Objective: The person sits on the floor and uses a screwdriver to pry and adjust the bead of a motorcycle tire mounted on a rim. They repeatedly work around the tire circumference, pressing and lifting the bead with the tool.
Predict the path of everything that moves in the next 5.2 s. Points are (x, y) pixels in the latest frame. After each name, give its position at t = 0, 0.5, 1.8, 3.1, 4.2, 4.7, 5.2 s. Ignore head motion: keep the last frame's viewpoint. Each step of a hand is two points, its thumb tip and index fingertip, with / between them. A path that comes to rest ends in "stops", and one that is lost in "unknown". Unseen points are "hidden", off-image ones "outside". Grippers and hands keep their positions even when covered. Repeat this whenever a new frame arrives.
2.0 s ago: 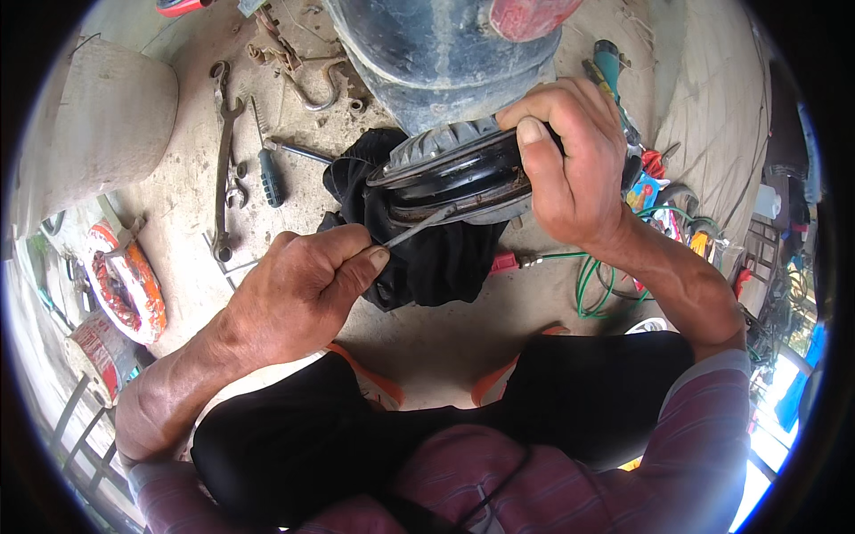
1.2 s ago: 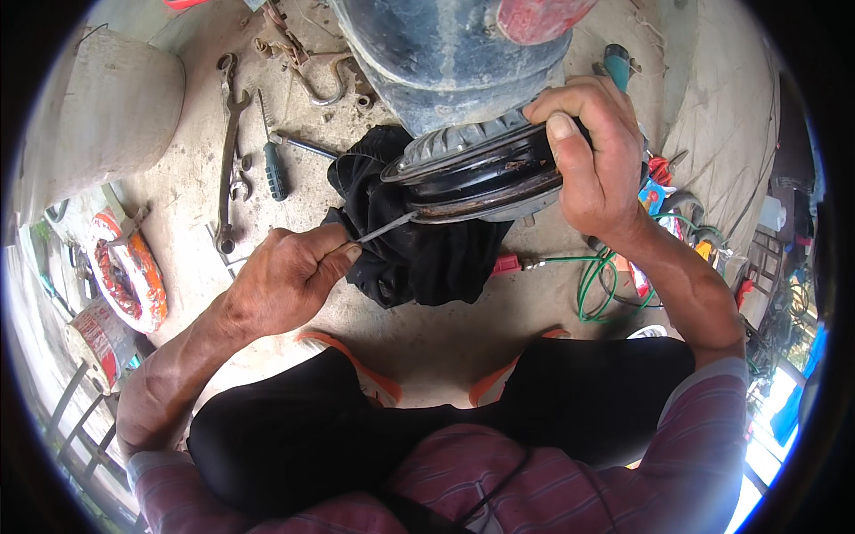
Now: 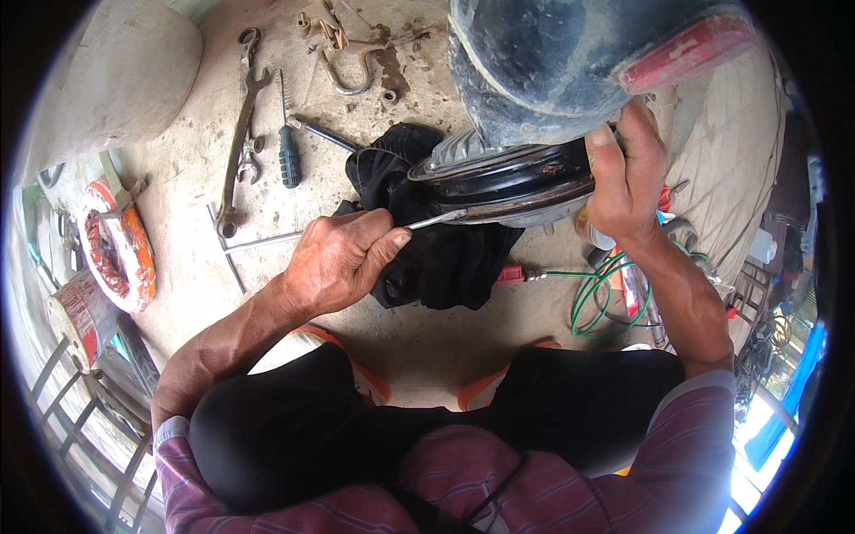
flat-blade screwdriver: (419, 224) (435, 215) (430, 217) (465, 203) (433, 214) (435, 211) (455, 205)
black wheel rim with grey hub motor: (508, 180) (506, 175) (523, 175) (518, 169) (516, 170) (523, 168) (527, 168)
left hand: (409, 233)/(378, 245) (417, 228)/(385, 238) (413, 228)/(375, 236) (440, 217)/(406, 226) (421, 226)/(396, 238) (421, 223)/(391, 240) (444, 216)/(414, 225)
right hand: (590, 121)/(591, 109) (582, 117)/(588, 102) (600, 114)/(602, 104) (609, 110)/(598, 96) (611, 103)/(606, 99) (615, 99)/(608, 95) (622, 94)/(614, 94)

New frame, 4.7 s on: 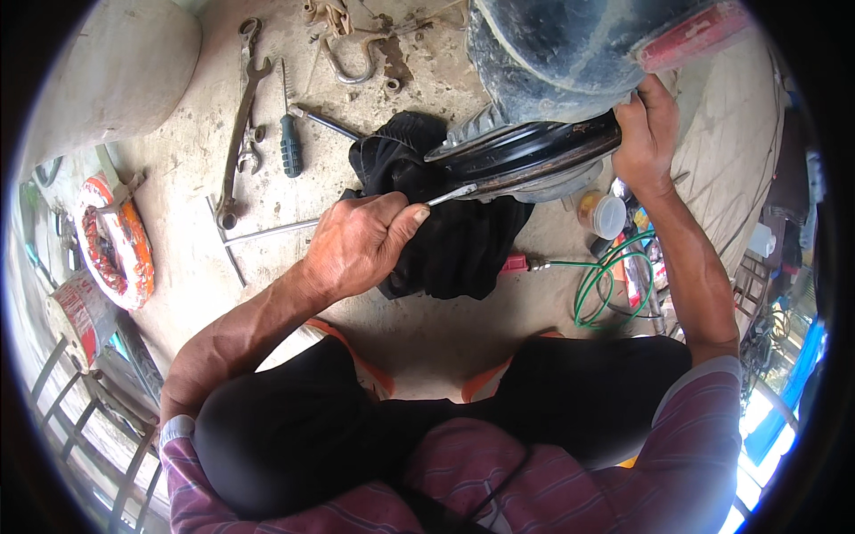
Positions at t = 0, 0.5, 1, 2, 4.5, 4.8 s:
flat-blade screwdriver: (438, 200) (459, 194) (520, 167) (429, 210) (360, 277) (422, 219)
black wheel rim with grey hub motor: (526, 156) (530, 156) (533, 156) (542, 136) (495, 107) (515, 121)
left hand: (424, 213)/(394, 231) (448, 205)/(417, 215) (485, 184)/(443, 197) (413, 223)/(392, 228) (381, 310)/(363, 298) (446, 260)/(416, 246)
right hand: (616, 86)/(609, 83) (622, 82)/(615, 82) (600, 96)/(602, 87) (634, 91)/(624, 69) (536, 76)/(534, 26) (558, 96)/(559, 40)

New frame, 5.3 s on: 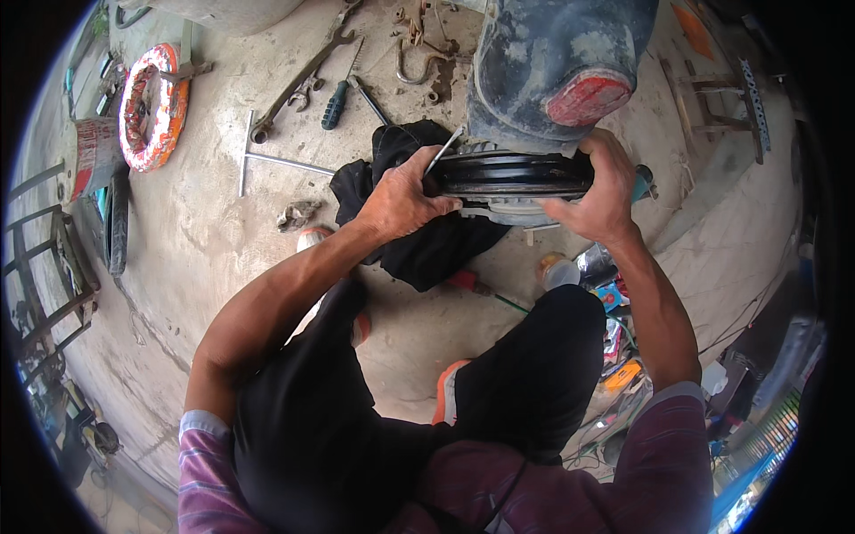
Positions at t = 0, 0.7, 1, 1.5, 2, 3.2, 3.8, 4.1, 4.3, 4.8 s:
flat-blade screwdriver: (437, 158) (455, 193) (382, 197) (479, 203) (430, 211) (501, 216) (373, 193) (405, 211) (380, 200) (403, 212)
black wheel rim with grey hub motor: (510, 178) (501, 191) (481, 186) (482, 186) (483, 190) (497, 191) (488, 188) (494, 188) (487, 184) (501, 188)
left hand: (454, 204)/(447, 152) (448, 227)/(434, 160) (377, 215)/(377, 198) (443, 207)/(413, 205) (416, 220)/(383, 223) (470, 214)/(435, 211) (361, 200)/(338, 211) (382, 217)/(358, 225) (367, 211)/(346, 221) (381, 221)/(357, 231)
right hand: (549, 191)/(569, 142) (545, 183)/(548, 159) (535, 166)/(543, 155) (562, 173)/(554, 139) (567, 179)/(579, 137) (555, 175)/(571, 139) (582, 172)/(590, 130) (588, 166)/(596, 132) (585, 160)/(597, 124) (596, 164)/(603, 127)

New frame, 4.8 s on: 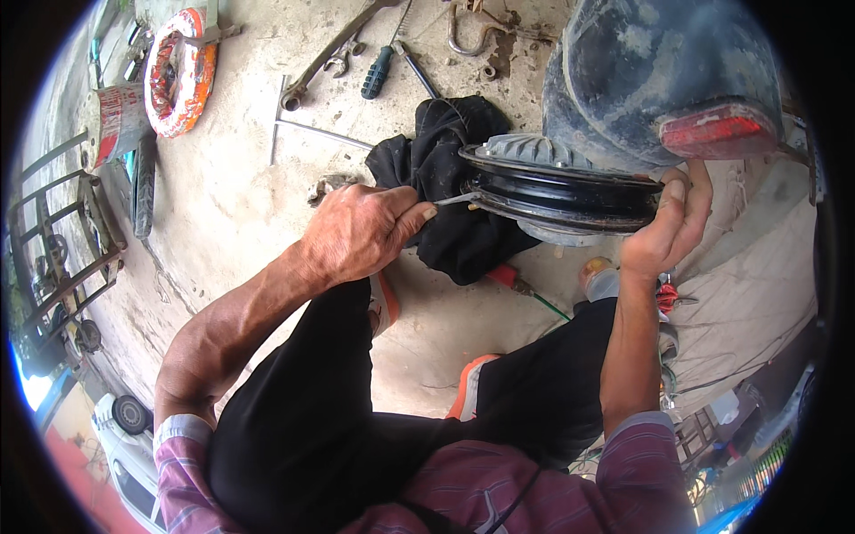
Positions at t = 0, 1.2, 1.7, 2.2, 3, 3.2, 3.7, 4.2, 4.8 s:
flat-blade screwdriver: (446, 202) (437, 194) (442, 195) (434, 194) (437, 193) (439, 185) (436, 194) (487, 199) (469, 199)
left hand: (420, 210)/(393, 218) (423, 207)/(399, 218) (429, 206)/(403, 218) (423, 205)/(399, 215) (421, 197)/(400, 207) (424, 193)/(403, 202) (423, 196)/(400, 205) (465, 214)/(434, 218) (455, 212)/(429, 217)
right hand: (671, 183)/(681, 140) (674, 175)/(684, 133) (669, 167)/(683, 126) (669, 171)/(681, 129) (676, 164)/(685, 122) (673, 163)/(682, 119) (677, 162)/(685, 123) (676, 166)/(680, 129) (670, 166)/(676, 142)

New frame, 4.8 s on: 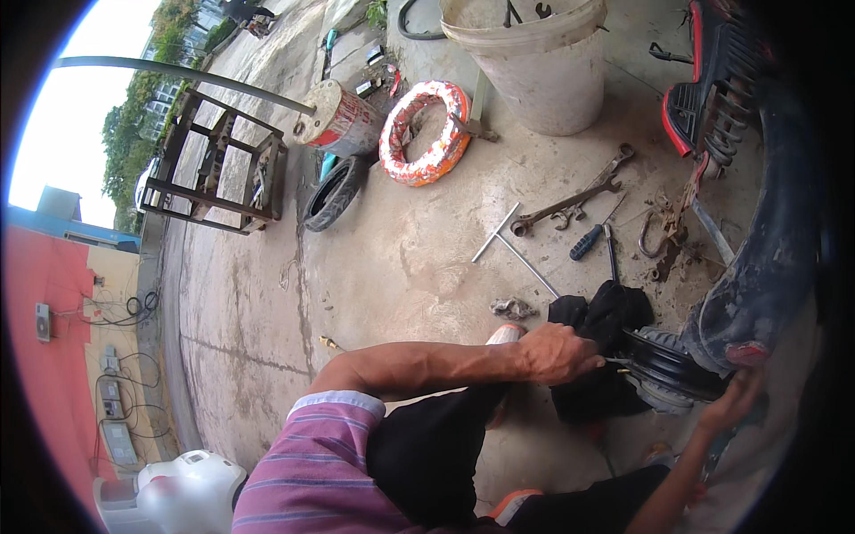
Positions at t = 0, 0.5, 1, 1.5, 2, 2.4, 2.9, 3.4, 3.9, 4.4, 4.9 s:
flat-blade screwdriver: (612, 360) (596, 383) (587, 362) (599, 355) (604, 354) (598, 362) (605, 365) (627, 384) (615, 378) (623, 384) (648, 394)
left hand: (601, 365)/(580, 361) (582, 388)/(571, 381) (568, 366)/(570, 360) (587, 358)/(576, 356) (594, 353)/(579, 350) (592, 362)/(574, 359) (593, 367)/(580, 359) (610, 378)/(596, 370) (608, 377)/(591, 369) (616, 382)/(597, 374) (629, 388)/(610, 381)
right hand: (743, 376)/(754, 358) (741, 368)/(749, 339) (745, 371)/(747, 346) (733, 367)/(742, 345) (733, 366)/(735, 352) (733, 379)/(739, 358) (730, 386)/(736, 365) (728, 385)/(733, 367) (727, 382)/(729, 364) (721, 385)/(731, 366) (720, 376)/(726, 358)

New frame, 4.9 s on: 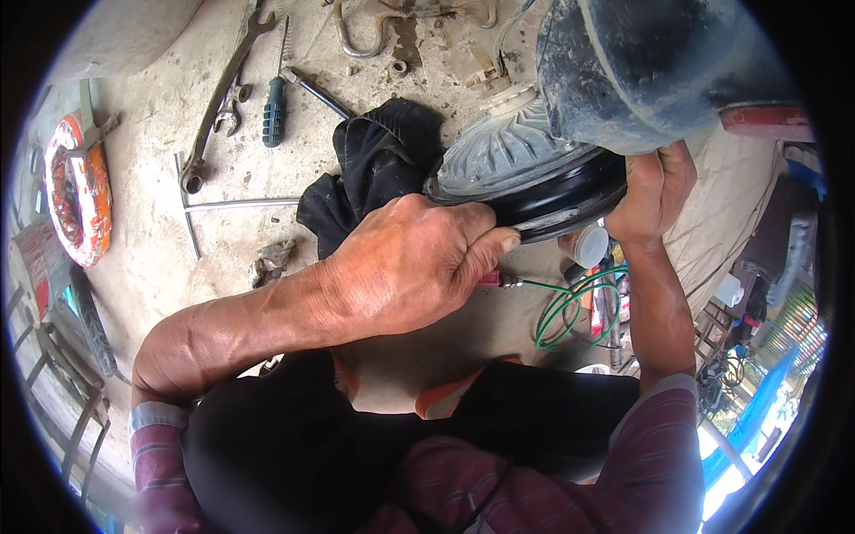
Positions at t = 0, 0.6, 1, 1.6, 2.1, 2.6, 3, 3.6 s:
flat-blade screwdriver: (529, 227) (371, 207) (449, 171) (495, 182) (458, 213) (463, 228) (506, 228) (500, 229)
black wheel rim with grey hub motor: (532, 171) (538, 167) (549, 159) (555, 157) (554, 156) (550, 162) stops
left hand: (495, 245)/(457, 252) (376, 225)/(363, 223) (442, 196)/(442, 178) (488, 221)/(471, 206) (438, 224)/(415, 240) (445, 234)/(422, 245) (480, 240)/(449, 239) (478, 243)/(439, 250)
right hand: (629, 134)/(613, 103) (641, 127)/(626, 101) (641, 106)/(639, 83) (650, 116)/(645, 87) (657, 107)/(659, 81) (656, 109)/(659, 81) (658, 121)/(663, 88) (639, 120)/(650, 91)

